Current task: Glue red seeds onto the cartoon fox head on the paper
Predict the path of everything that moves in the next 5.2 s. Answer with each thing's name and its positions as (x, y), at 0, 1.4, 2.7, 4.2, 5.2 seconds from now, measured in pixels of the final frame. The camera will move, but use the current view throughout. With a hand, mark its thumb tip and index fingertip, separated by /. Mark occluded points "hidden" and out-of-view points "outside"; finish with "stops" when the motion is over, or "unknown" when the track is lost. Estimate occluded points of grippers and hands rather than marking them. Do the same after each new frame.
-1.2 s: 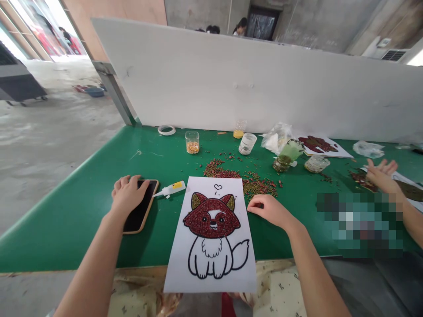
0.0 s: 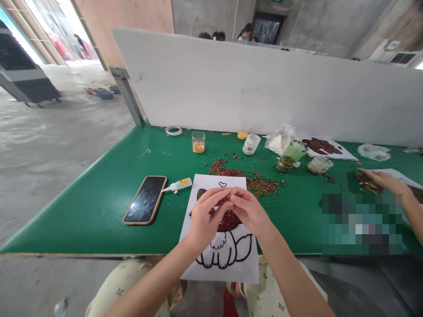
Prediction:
left hand: (230, 202)/(233, 193) (219, 209)/(225, 211) (221, 206)/(227, 209) (192, 181)/(195, 182) (197, 186)/(189, 193)
right hand: (230, 198)/(230, 200) (228, 207)/(228, 210) (229, 206)/(229, 208) (255, 203)/(256, 205) (255, 202)/(255, 204)

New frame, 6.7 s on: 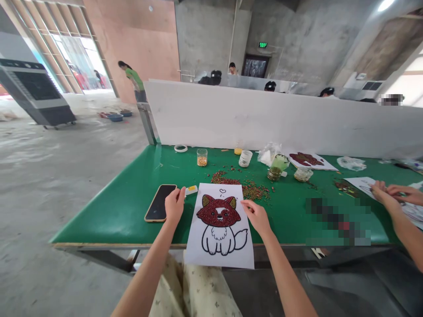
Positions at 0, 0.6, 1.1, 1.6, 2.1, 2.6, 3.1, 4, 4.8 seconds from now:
left hand: (185, 190)/(183, 201) (190, 193)/(192, 199) (193, 195)/(193, 198) (193, 194)/(190, 202) (185, 191)/(185, 194) (187, 195)/(187, 196) (188, 196)/(189, 195) (196, 201)/(193, 194) (191, 200)/(190, 200)

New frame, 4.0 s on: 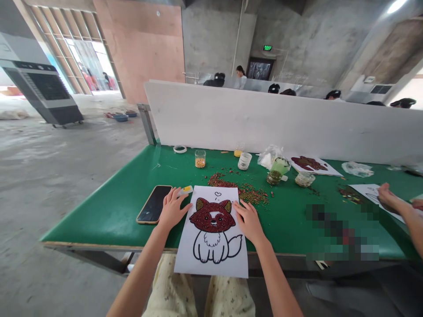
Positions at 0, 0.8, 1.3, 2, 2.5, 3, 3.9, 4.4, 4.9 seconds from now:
small white glue bottle with yellow label: (185, 191) (185, 191) (185, 191) (185, 191) (185, 191) (187, 189) (228, 192) (225, 197) (225, 198)
left hand: (190, 203)/(188, 196) (186, 201)/(185, 201) (182, 196)/(183, 198) (184, 198)/(185, 200) (182, 196)/(182, 199) (189, 194)/(189, 190) (234, 199)/(232, 192) (230, 202)/(230, 199) (225, 204)/(227, 203)
right hand: (238, 213)/(230, 204) (242, 210)/(238, 205) (242, 210)/(238, 206) (242, 210)/(238, 206) (242, 210)/(238, 206) (242, 210)/(239, 206) (230, 193)/(227, 187) (223, 203)/(221, 192) (222, 204)/(221, 194)

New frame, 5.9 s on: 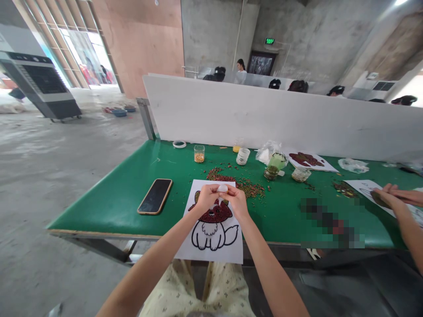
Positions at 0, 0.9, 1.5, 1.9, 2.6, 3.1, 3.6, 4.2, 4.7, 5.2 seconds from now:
small white glue bottle with yellow label: (222, 191) (223, 187) (223, 189) (222, 191) (222, 191) (222, 191) (223, 192) (223, 192) (219, 191) (210, 192)
left hand: (221, 194)/(223, 196) (227, 196)/(227, 188) (226, 195)/(226, 192) (222, 196)/(223, 195) (220, 197)/(223, 196) (220, 196)/(223, 195) (221, 198)/(224, 196) (221, 198)/(224, 197) (219, 196)/(223, 192) (209, 194)/(216, 191)
right hand: (220, 194)/(219, 187) (224, 188)/(220, 176) (221, 197)/(218, 183) (219, 197)/(217, 186) (218, 197)/(217, 186) (219, 197)/(217, 187) (219, 198)/(217, 188) (219, 198)/(217, 188) (217, 197)/(215, 185) (225, 188)/(219, 193)

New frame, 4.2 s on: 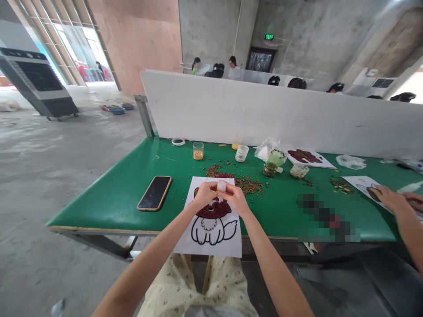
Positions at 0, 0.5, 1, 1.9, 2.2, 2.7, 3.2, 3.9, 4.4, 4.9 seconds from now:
small white glue bottle with yellow label: (221, 188) (218, 187) (209, 188) (188, 185) (173, 187) stops
left hand: (220, 194)/(223, 193) (217, 192)/(221, 189) (208, 190)/(215, 187) (194, 189)/(190, 184) (179, 189)/(174, 184) (178, 191)/(166, 178) (177, 189)/(166, 178) stops
right hand: (218, 194)/(216, 184) (215, 193)/(214, 181) (223, 184)/(217, 189) (214, 200)/(210, 195) (235, 203)/(230, 211) (238, 200)/(235, 206) (251, 175)/(250, 177) (248, 175)/(247, 177) (249, 176)/(248, 178) (252, 171)/(251, 173)

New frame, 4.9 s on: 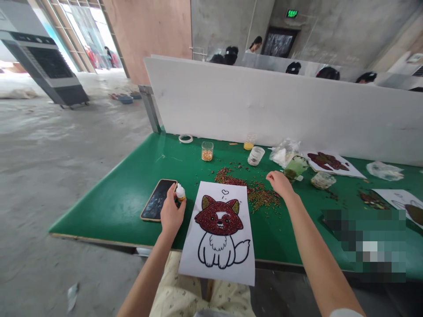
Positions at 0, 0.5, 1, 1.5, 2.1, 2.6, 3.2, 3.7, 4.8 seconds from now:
right hand: (267, 178)/(266, 180) (264, 182)/(262, 185) (262, 183)/(261, 186) (231, 211)/(231, 214) (231, 213)/(231, 216) (232, 212)/(231, 213) (234, 213)/(232, 214) (233, 214)/(231, 215) (269, 210)/(266, 209)

